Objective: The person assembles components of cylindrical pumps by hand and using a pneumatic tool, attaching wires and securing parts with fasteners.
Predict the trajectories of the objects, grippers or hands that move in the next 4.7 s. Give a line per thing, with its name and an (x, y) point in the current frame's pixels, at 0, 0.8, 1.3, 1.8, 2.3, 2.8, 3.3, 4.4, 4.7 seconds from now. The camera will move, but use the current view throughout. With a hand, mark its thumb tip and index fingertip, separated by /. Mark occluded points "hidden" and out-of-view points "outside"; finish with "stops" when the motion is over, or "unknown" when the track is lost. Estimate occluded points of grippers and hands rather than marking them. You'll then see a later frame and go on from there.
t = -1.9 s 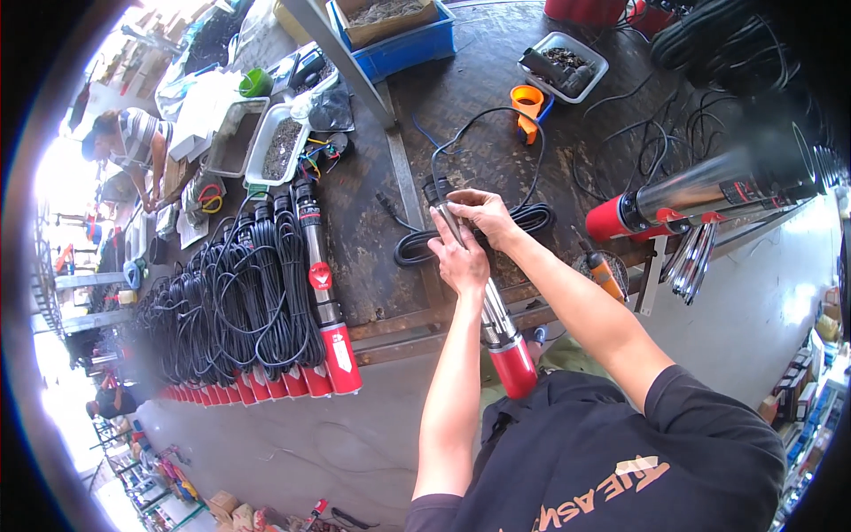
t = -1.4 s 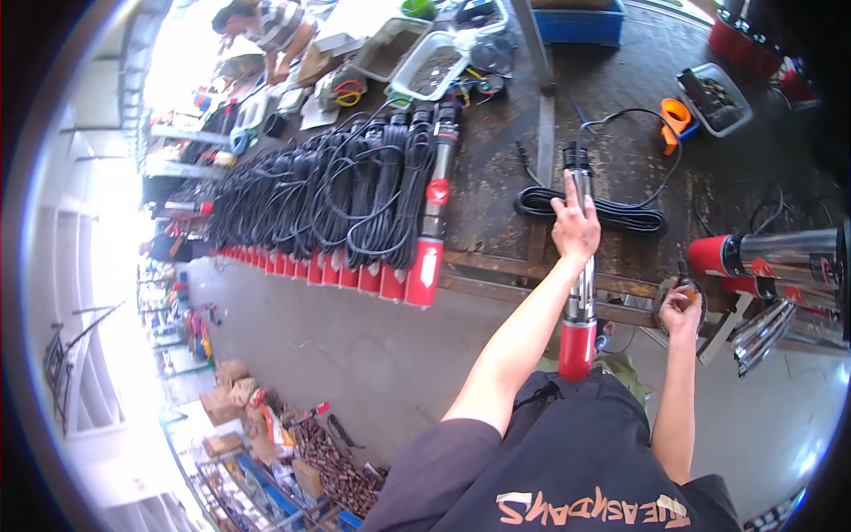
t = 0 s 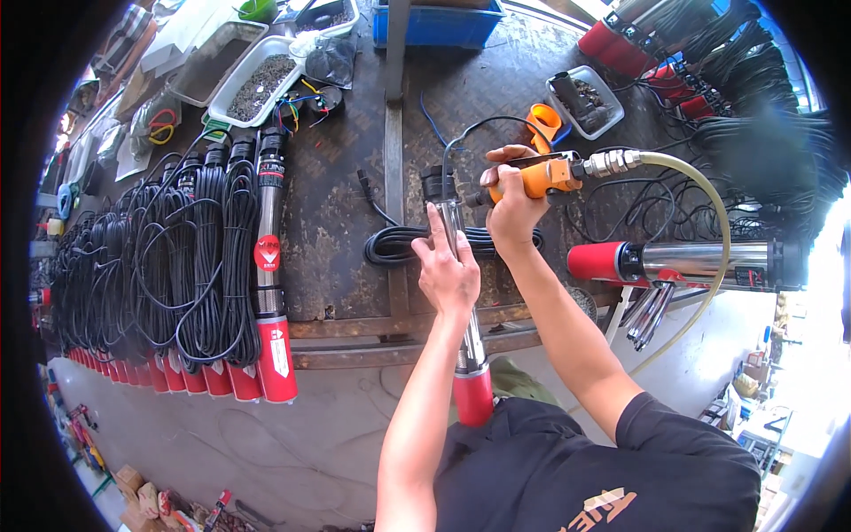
orange pneumatic screwdriver: (539, 178) (546, 178) (545, 180) (552, 182) (559, 186) (528, 177) (511, 181) (710, 407) (720, 408)
left hand: (460, 237)/(426, 207) (462, 236)/(427, 207) (462, 238)/(428, 206) (461, 236)/(427, 207) (463, 234)/(430, 203) (470, 234)/(440, 201) (474, 228)/(428, 211) (567, 315)/(562, 315) (576, 310)/(574, 311)
right hand: (500, 167)/(507, 153) (498, 168)/(502, 157) (496, 171)/(501, 159) (490, 172)/(495, 165) (499, 170)/(503, 151) (484, 165)/(487, 150) (473, 167)/(478, 157) (673, 370)/(686, 360) (679, 371)/(689, 364)

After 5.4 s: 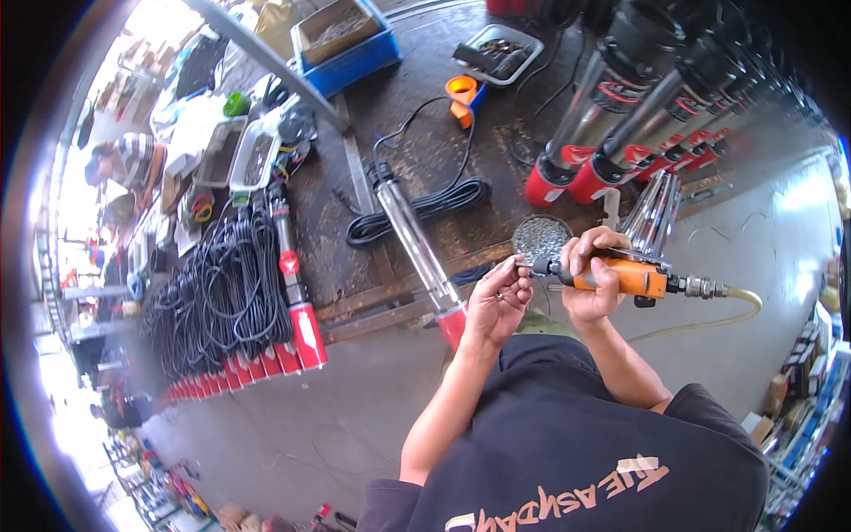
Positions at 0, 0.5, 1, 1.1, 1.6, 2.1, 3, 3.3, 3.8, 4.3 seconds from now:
steel pump with red end: (419, 253) (419, 253) (422, 257) (421, 258) (425, 259) (424, 258) (424, 258) (426, 259) (424, 262) (401, 272)
orange pneumatic screwdriver: (625, 277) (499, 287) (494, 257) (491, 254) (488, 264) (523, 276) (466, 264) (460, 273) (551, 259) (553, 236)
left hand: (503, 263)/(517, 256) (445, 288)/(450, 291) (438, 305)/(442, 298) (430, 312)/(433, 303) (431, 303)/(438, 305) (448, 298)/(456, 295) (448, 284)/(454, 284) (457, 298)/(454, 312) (463, 285)/(416, 286) (440, 303)/(405, 303)
right hand: (597, 265)/(601, 241) (472, 284)/(474, 272) (467, 257)/(472, 245) (466, 254)/(472, 244) (455, 265)/(458, 255) (495, 276)/(497, 258) (446, 265)/(446, 252) (437, 282)/(437, 274) (551, 245)/(533, 236) (475, 226)/(470, 230)

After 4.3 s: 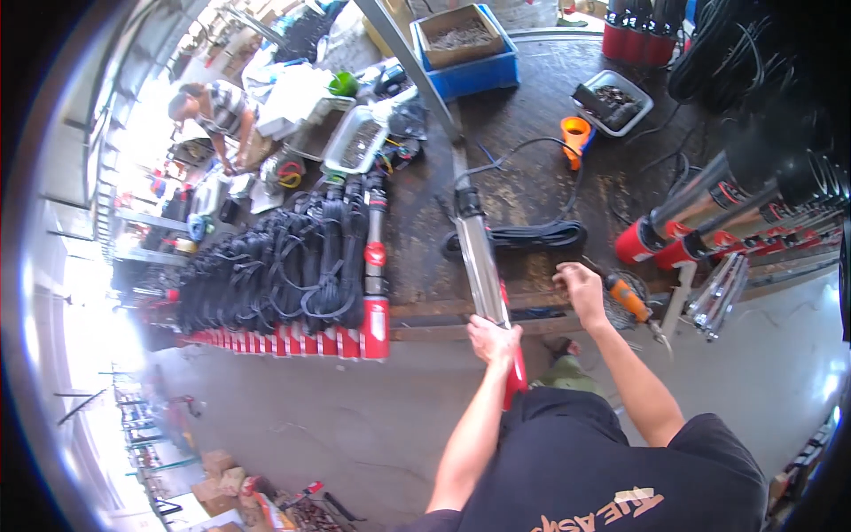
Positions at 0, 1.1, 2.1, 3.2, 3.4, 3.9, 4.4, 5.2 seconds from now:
steel pump with red end: (487, 290) (405, 250) stops
coiled black power cable: (516, 238) (416, 200) (381, 247) stops
steel pump with red end: (691, 206) (691, 206) (691, 206) (623, 209) (612, 225) (540, 349) (531, 375) (493, 364)
coiled black power cable: hidden hidden hidden hidden hidden (746, 21) (589, 98) (536, 225)
left hand: (514, 328)/(480, 319) (436, 293)/(424, 276) (416, 336)/(404, 334) (695, 139)/(671, 111) (734, 193)/(723, 130) (562, 483)/(572, 453) (532, 517)/(542, 502) (457, 506)/(423, 466)
right hand: (569, 266)/(561, 267) (444, 246)/(441, 224) (507, 224)/(503, 201) (591, 317)/(622, 268) (597, 309)/(632, 268) (700, 33)/(729, 38) (622, 145)/(604, 95) (482, 181)/(484, 180)

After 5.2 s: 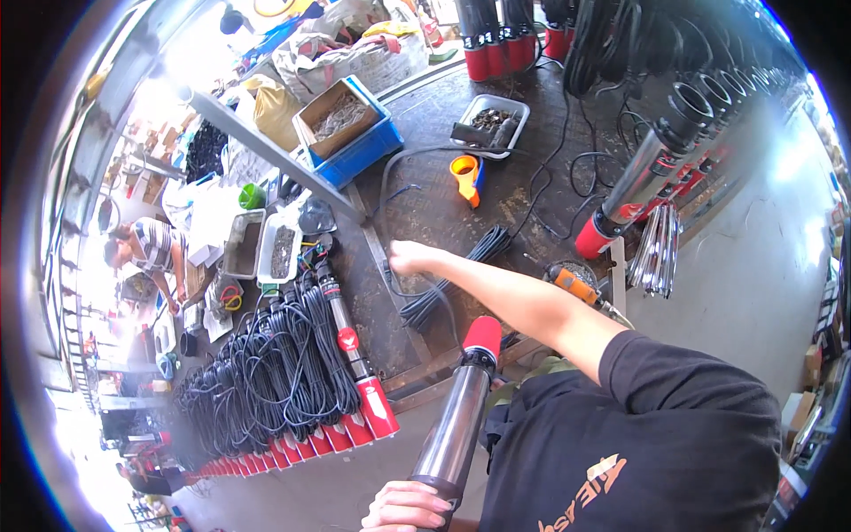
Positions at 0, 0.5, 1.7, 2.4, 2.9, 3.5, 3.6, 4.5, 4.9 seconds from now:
steel pump with red end: (455, 423) (437, 448) (503, 423) (512, 434) (507, 442) (540, 443) (545, 438) (605, 389) (599, 384)
left hand: outside/(401, 525) outside/(323, 523) (596, 515)/(578, 499) (539, 509)/(530, 499) (456, 384)/(461, 385) (465, 369)/(463, 362) (482, 379)/(480, 370) (510, 398)/(486, 386) (512, 398)/(484, 390)
right hand: (390, 264)/(393, 262) (468, 345)/(459, 352) (610, 289)/(610, 251) (614, 282)/(614, 233) (643, 229)/(645, 223) (507, 357)/(504, 351) (510, 354)/(508, 351) (533, 367)/(499, 367) (518, 356)/(513, 352)

